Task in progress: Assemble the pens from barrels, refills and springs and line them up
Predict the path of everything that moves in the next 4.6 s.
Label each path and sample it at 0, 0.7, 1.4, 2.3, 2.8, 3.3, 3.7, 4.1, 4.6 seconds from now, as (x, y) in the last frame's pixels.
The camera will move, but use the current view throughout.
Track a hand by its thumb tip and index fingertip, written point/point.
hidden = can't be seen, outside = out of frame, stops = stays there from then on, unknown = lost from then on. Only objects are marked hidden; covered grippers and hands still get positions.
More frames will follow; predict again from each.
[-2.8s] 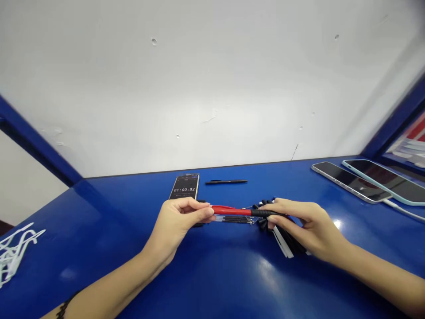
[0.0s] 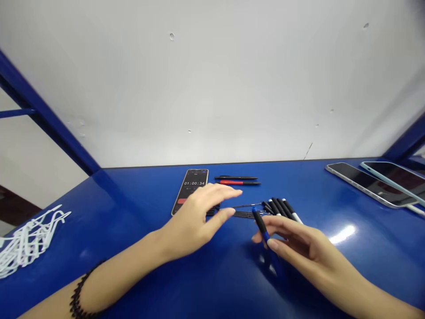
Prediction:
blue pen barrel with black grip: (266, 237) (267, 245) (262, 252) (284, 215) (280, 216) (276, 216) (268, 234) (270, 234) (271, 231)
thin ink refill: hidden hidden hidden hidden hidden (254, 210) (240, 181) (238, 177) (244, 183)
left hand: (230, 210)/(240, 202) (217, 210)/(217, 215) (248, 221)/(249, 221) (244, 200)/(242, 206) (236, 202)/(236, 204) (241, 200)/(246, 202) (241, 176)/(238, 179) (242, 177)/(239, 179) (243, 178)/(241, 179)
right hand: (268, 241)/(254, 224) (269, 245)/(253, 230) (265, 255)/(250, 243) (286, 216)/(272, 201) (279, 214)/(268, 203) (275, 213)/(263, 203) (269, 235)/(256, 226) (271, 235)/(257, 224) (270, 231)/(260, 224)

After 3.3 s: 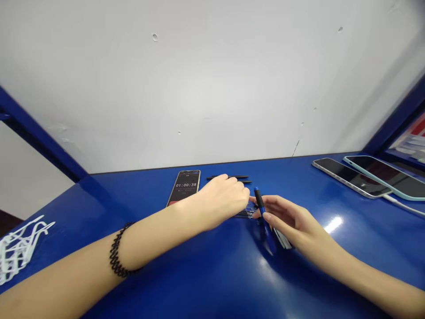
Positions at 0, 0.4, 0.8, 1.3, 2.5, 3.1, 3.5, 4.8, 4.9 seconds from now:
blue pen barrel with black grip: (264, 214) (256, 232) (257, 231) (259, 229) (282, 203) (259, 233) (260, 232) (177, 236) (176, 237)
thin ink refill: (243, 209) (227, 181) (224, 178) (230, 183) (273, 169) (241, 204) (241, 203) (192, 196) (192, 198)
small metal spring: hidden hidden hidden hidden hidden (231, 189) (235, 195) (192, 194) (192, 196)
left hand: (231, 199)/(236, 202) (227, 176)/(225, 179) (228, 177)/(226, 180) (229, 178)/(227, 179) (252, 212)/(247, 215) (226, 179)/(226, 188) (234, 189)/(233, 195) (192, 205)/(194, 203) (192, 206)/(194, 205)
right hand: (262, 210)/(251, 202) (256, 233)/(245, 224) (258, 233)/(245, 222) (257, 229)/(248, 222) (281, 201)/(272, 190) (260, 235)/(249, 225) (260, 233)/(249, 222) (212, 200)/(206, 200) (212, 197)/(205, 199)

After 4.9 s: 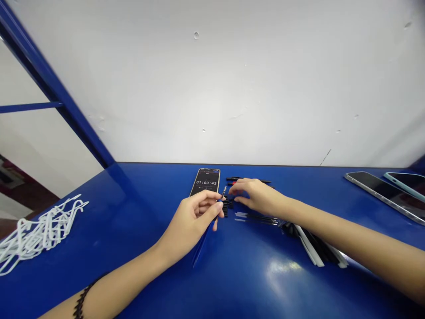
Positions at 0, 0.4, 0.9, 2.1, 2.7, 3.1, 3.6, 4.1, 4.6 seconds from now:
blue pen barrel with black grip: (208, 231) (209, 232) (213, 218) (221, 221) (227, 228) (230, 233) (237, 240) (261, 242) (246, 242)
thin ink refill: (223, 194) (224, 196) hidden (247, 210) (261, 220) (266, 225) hidden hidden hidden
small metal spring: (224, 192) (225, 195) hidden (247, 210) (261, 220) (265, 226) hidden hidden hidden
black pen tip cone: hidden hidden hidden hidden (278, 212) (279, 225) (270, 238) stops
left hand: (225, 202)/(224, 202) (226, 204)/(226, 205) (232, 207)/(232, 210) (235, 220)/(228, 224) (235, 229)/(242, 227) (239, 235)/(244, 237) (250, 240)/(255, 238) (245, 257)/(270, 254) (252, 247)/(262, 247)
right hand: (236, 196)/(229, 197) (226, 194)/(221, 195) (234, 202)/(229, 203) (283, 203)/(286, 205) (282, 213)/(281, 217) (280, 229)/(277, 227) (271, 241)/(267, 239) (266, 232)/(277, 265) (270, 242)/(272, 259)

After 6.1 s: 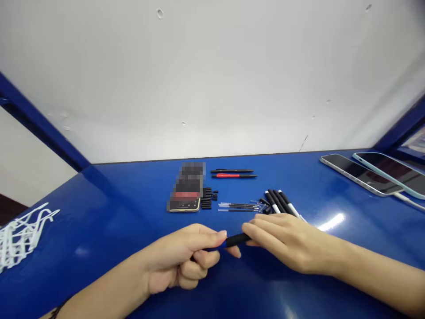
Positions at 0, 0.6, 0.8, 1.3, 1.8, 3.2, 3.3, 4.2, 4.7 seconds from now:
blue pen barrel with black grip: (222, 244) (225, 233) (219, 233) (224, 233) (222, 241) (252, 261) (235, 246) (248, 206) (256, 189)
black pen tip cone: (249, 228) (249, 223) (251, 221) (247, 229) (249, 238) (266, 244) (267, 245) (276, 205) hidden
left hand: (230, 231)/(235, 257) (229, 224)/(230, 250) (226, 221)/(228, 252) (225, 238)/(236, 230) (230, 244)/(239, 235) (238, 264)/(247, 255) (238, 246)/(237, 250) (215, 199)/(222, 197) (207, 181)/(206, 188)
right hand: (256, 241)/(249, 245) (250, 226)/(239, 231) (251, 226)/(238, 224) (243, 225)/(243, 248) (249, 243)/(255, 257) (254, 248)/(271, 281) (261, 247)/(261, 257) (278, 212)/(261, 201) (280, 195)/(266, 186)

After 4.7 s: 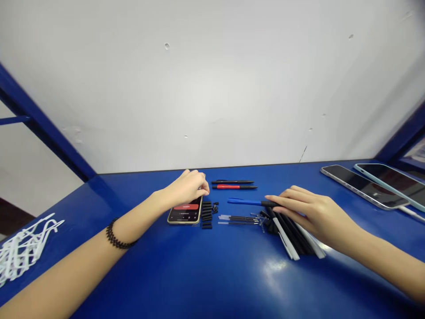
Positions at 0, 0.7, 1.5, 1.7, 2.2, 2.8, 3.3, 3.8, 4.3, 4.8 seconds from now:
blue pen barrel with black grip: (256, 203) (256, 200) (254, 209) (253, 213) (250, 220) (250, 219) (253, 211) (253, 214) (245, 189) (236, 191)
black pen tip cone: hidden hidden hidden hidden hidden (276, 219) (281, 217) (281, 220) (268, 188) (255, 190)
black pen click button: hidden (212, 268) (211, 224) (216, 220) (218, 222) (215, 217) (214, 203) (216, 208) (215, 201) (214, 195)
left hand: (208, 193)/(207, 200) (209, 256)/(212, 262) (211, 225)/(212, 230) (215, 220)/(216, 223) (218, 223)/(221, 226) (223, 223)/(226, 214) (216, 192)/(219, 223) (216, 197)/(223, 218) (229, 190)/(225, 192) (221, 191)/(218, 189)
right hand: (279, 209)/(266, 200) (280, 207)/(267, 198) (277, 213)/(263, 204) (276, 216)/(262, 208) (276, 221)/(260, 213) (275, 221)/(259, 213) (277, 223)/(263, 211) (278, 222)/(263, 210) (262, 192)/(254, 187) (263, 190)/(256, 186)

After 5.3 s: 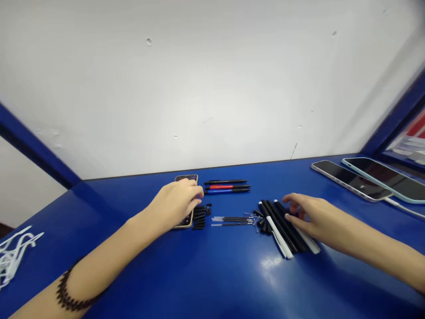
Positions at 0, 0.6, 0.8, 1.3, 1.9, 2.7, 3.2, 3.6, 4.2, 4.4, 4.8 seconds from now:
white pen barrel with black grip: (308, 239) (288, 207) (275, 245) (268, 264) (271, 249) (277, 234) (277, 236) (277, 236) (276, 237) (275, 238) (271, 245)
small black pen insert: hidden hidden (207, 224) (239, 217) hidden hidden hidden hidden hidden hidden hidden
left hand: (199, 197)/(200, 201) (195, 226)/(198, 235) (203, 225)/(205, 233) (242, 217)/(238, 221) (232, 216)/(247, 204) (208, 209)/(209, 215) (208, 209)/(209, 214) (211, 212)/(209, 215) (212, 202)/(212, 205) (210, 200)/(211, 209) (234, 193)/(233, 198)
right hand: (289, 213)/(282, 206) (282, 202)/(276, 192) (269, 234)/(257, 220) (264, 257)/(247, 237) (266, 241)/(253, 225) (272, 226)/(260, 213) (271, 229)/(260, 214) (272, 229)/(259, 214) (270, 231)/(258, 215) (272, 232)/(258, 216) (266, 239)/(252, 223)

